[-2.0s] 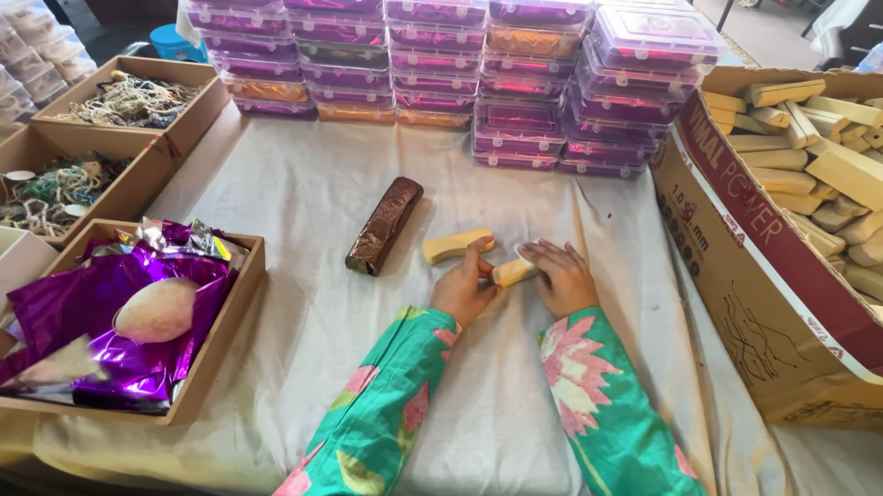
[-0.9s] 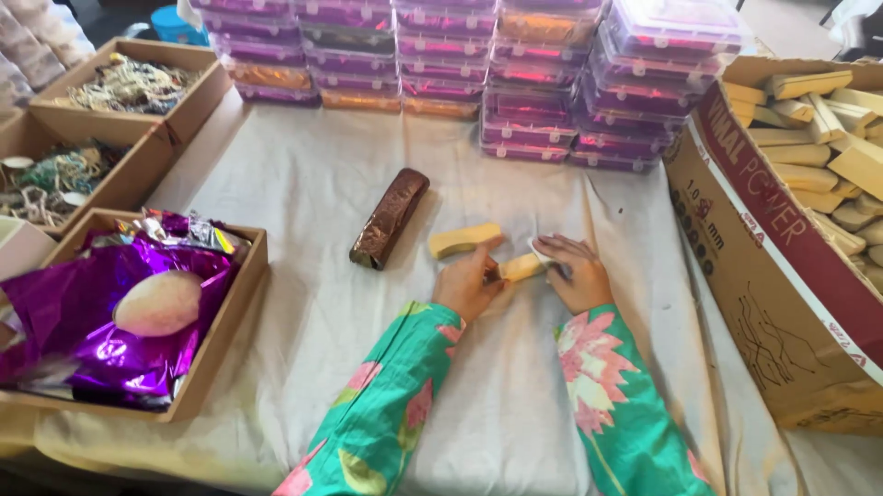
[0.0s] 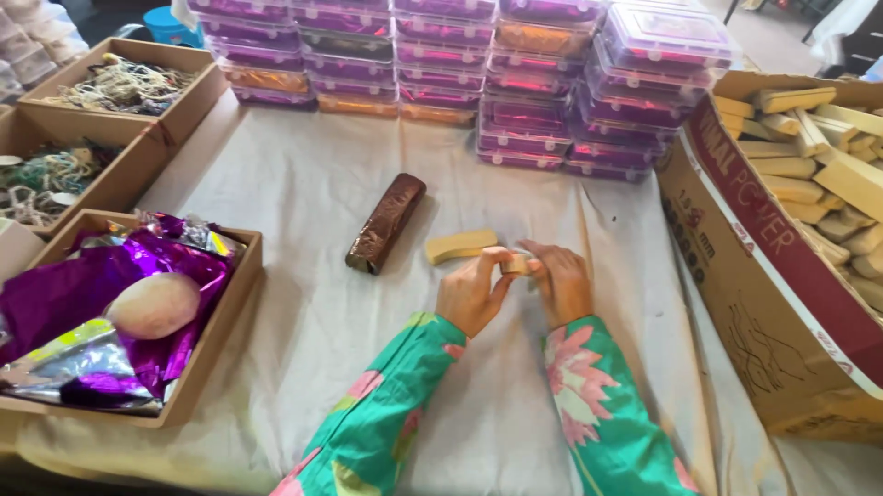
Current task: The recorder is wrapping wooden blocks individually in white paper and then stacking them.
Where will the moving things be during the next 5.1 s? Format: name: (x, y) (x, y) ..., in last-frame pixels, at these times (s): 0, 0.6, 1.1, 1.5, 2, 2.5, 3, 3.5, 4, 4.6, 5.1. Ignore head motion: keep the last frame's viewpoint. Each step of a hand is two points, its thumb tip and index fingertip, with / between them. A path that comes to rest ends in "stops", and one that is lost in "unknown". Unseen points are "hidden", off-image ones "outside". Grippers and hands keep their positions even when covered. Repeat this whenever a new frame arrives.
pale wooden block: (516, 263) (543, 255) (560, 282) (515, 237) (504, 247) (519, 246) (550, 276) (508, 235) (517, 260) (546, 270) (515, 237)
folded white paper: (527, 255) (576, 263) (571, 261) (527, 278) (528, 279) (556, 258) (549, 253) (515, 283) (551, 270) (559, 267) (520, 280)
left hand: (514, 276)/(505, 256) (519, 264)/(493, 236) (550, 323)/(552, 285) (522, 284)/(495, 218) (509, 261)/(473, 218) (510, 266)/(495, 242) (535, 315)/(537, 288) (507, 285)/(491, 211) (497, 268)/(492, 234) (537, 312)/(534, 280) (511, 286)/(505, 226)
right hand: (532, 262)/(528, 242) (609, 240)/(571, 234) (591, 243)/(568, 232) (535, 251)/(515, 249) (533, 253)/(519, 245) (580, 242)/(558, 227) (566, 244)/(554, 234) (517, 260)/(508, 243) (556, 250)/(541, 249) (575, 246)/(541, 245) (520, 260)/(510, 243)

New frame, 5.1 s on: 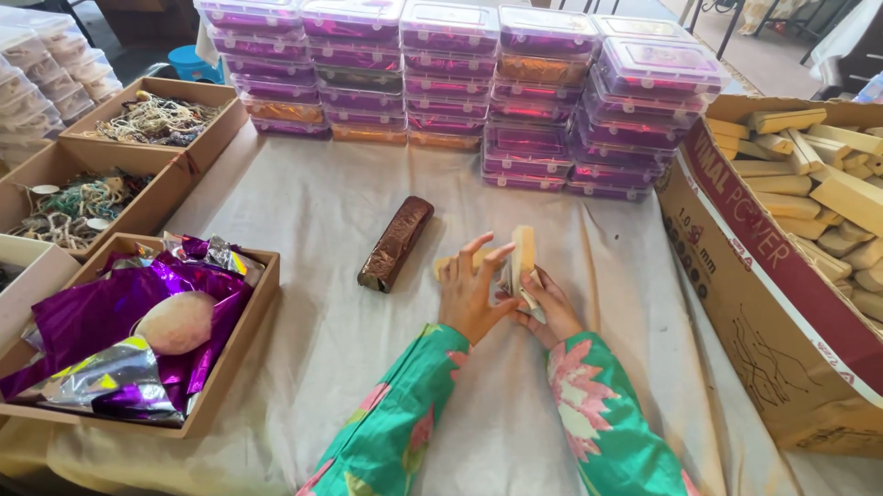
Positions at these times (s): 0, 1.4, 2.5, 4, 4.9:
pale wooden block: (523, 258) (516, 268) (559, 298) (560, 304) (507, 296)
folded white paper: (530, 299) (525, 285) (570, 288) (567, 284) (528, 285)
left hand: (520, 305)/(512, 247) (524, 317)/(499, 243) (549, 344)/(552, 321) (551, 337)/(554, 296) (510, 308)/(509, 263)
right hand: (529, 279)/(519, 263) (529, 279)/(516, 264) (588, 266)/(554, 268) (575, 268)/(548, 268) (532, 279)/(520, 273)

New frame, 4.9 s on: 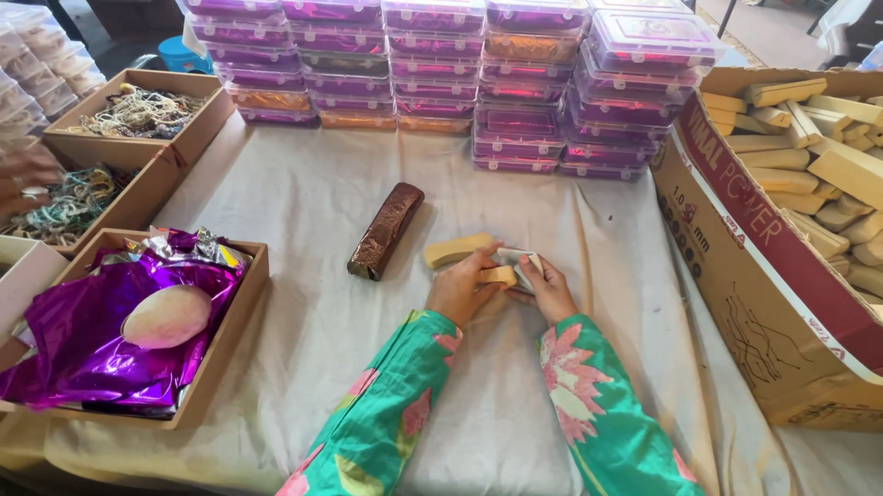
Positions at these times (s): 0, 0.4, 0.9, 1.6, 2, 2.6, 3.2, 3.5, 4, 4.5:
pale wooden block: (498, 276) (519, 274) (541, 276) (493, 242) (517, 268) (552, 277) (530, 226) (547, 239) (538, 240) (529, 241)
curved yellowish wooden block: (458, 249) (458, 249) (458, 249) (458, 249) (458, 249) (458, 249) (458, 249) (470, 241) (539, 248) (538, 260)
folded white paper: (520, 265) (558, 255) (571, 247) (521, 260) (558, 248) (563, 244) (525, 265) (560, 269) (543, 273) (546, 284)
left hand: (502, 287)/(500, 243) (515, 295)/(511, 259) (534, 305)/(531, 286) (515, 285)/(466, 210) (502, 279)/(498, 252) (534, 299)/(540, 280) (507, 281)/(492, 228) (455, 263)/(461, 237) (520, 277)/(515, 254) (522, 276)/(522, 261)
right hand: (524, 259)/(512, 253) (543, 252)/(543, 245) (574, 244)/(558, 237) (521, 259)/(504, 250) (557, 246)/(546, 246) (585, 243)/(567, 229) (530, 256)/(538, 232) (557, 260)/(572, 230) (568, 243)/(567, 225) (571, 243)/(539, 234)

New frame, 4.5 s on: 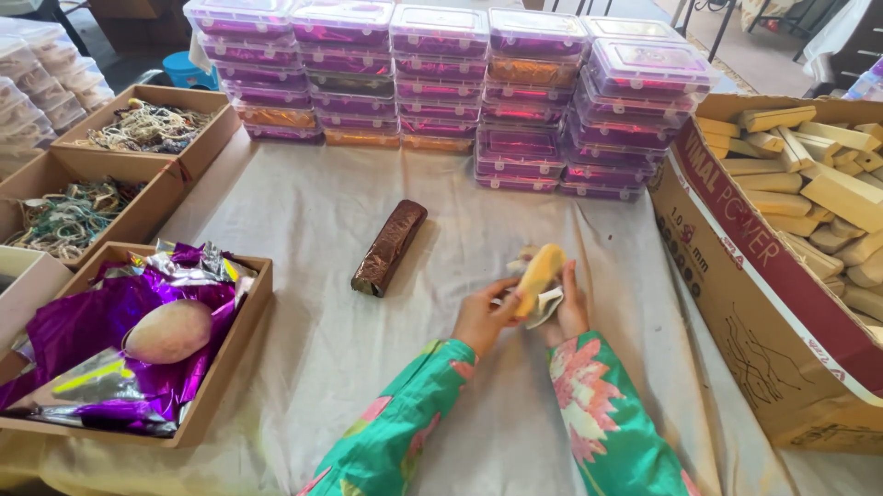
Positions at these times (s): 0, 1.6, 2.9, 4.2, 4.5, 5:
curved yellowish wooden block: (537, 281) (549, 292) (537, 291) (518, 284) (503, 311) (543, 315)
folded white paper: (545, 304) (552, 310) (551, 308) (557, 270) (560, 275) (565, 284)
right hand: (569, 264)/(538, 254) (559, 273)/(562, 256) (589, 263)/(538, 260) (553, 266)/(557, 250) (502, 298)/(502, 274) (583, 266)/(562, 291)

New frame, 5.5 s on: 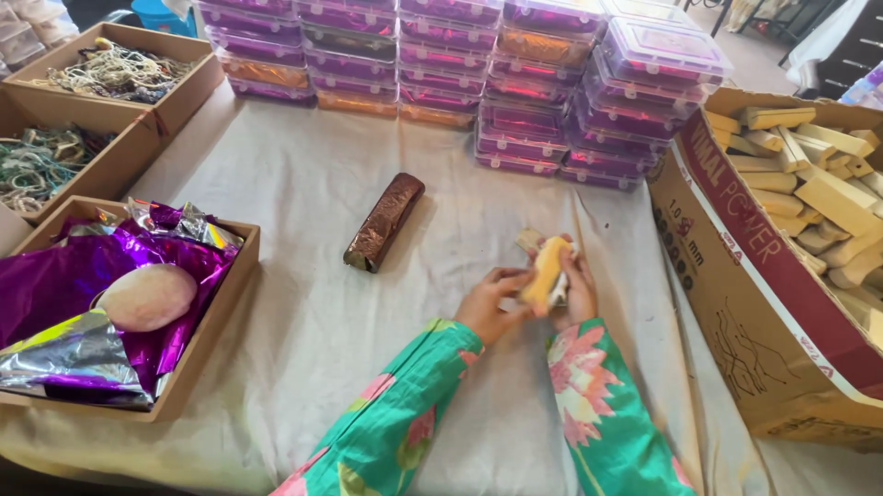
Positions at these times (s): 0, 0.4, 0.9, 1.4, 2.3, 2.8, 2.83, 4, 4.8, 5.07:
curved yellowish wooden block: (545, 274) (511, 246) (514, 276) (495, 261) (489, 270) (497, 272) (496, 271) (515, 263) (502, 274) (519, 265)
folded white paper: (559, 287) (527, 305) (545, 295) (560, 258) (505, 261) (522, 261) (523, 260) (480, 269) (531, 263) (485, 280)
left hand: (533, 306)/(530, 272) (522, 301)/(504, 242) (499, 295)/(502, 250) (480, 279)/(474, 262) (484, 287)/(477, 268) (485, 289)/(480, 269) (486, 289)/(480, 269) (487, 296)/(474, 268) (500, 302)/(484, 269) (493, 301)/(480, 269)
right hand: (567, 251)/(562, 234) (535, 260)/(520, 246) (544, 256)/(527, 264) (552, 265)/(576, 250) (512, 285)/(500, 266) (528, 280)/(515, 263) (529, 280)/(516, 264) (504, 295)/(482, 272) (545, 282)/(526, 255) (510, 298)/(490, 280)

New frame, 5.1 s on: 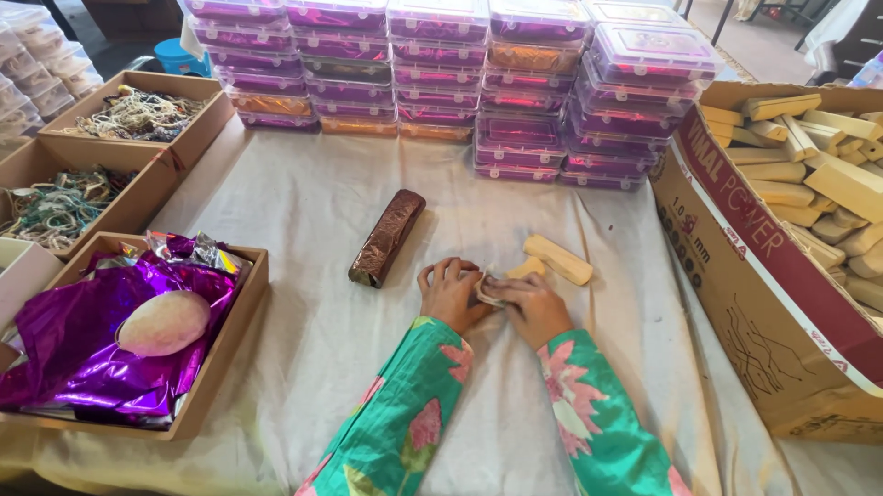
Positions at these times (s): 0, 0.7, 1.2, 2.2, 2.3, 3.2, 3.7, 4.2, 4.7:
curved yellowish wooden block: (520, 273) (501, 280) (504, 279) (504, 280) (499, 279) (505, 278) (497, 280) (492, 276) (490, 278)
folded white paper: (487, 289) (534, 273) (542, 271) (537, 273) (526, 272) (536, 270) (523, 274) (512, 272) (504, 278)
left hand: (496, 310)/(482, 279) (488, 301)/(484, 270) (488, 300)/(484, 269) (491, 300)/(484, 270) (489, 300)/(484, 270) (490, 294)/(483, 268) (488, 295)/(483, 270) (482, 290)/(471, 249) (482, 294)/(478, 249)
right hand: (513, 306)/(491, 289) (543, 290)/(528, 272) (537, 288)/(530, 273) (540, 286)/(526, 267) (528, 291)/(515, 271) (539, 286)/(522, 265) (531, 288)/(514, 268) (519, 291)/(502, 267) (517, 293)/(498, 273)

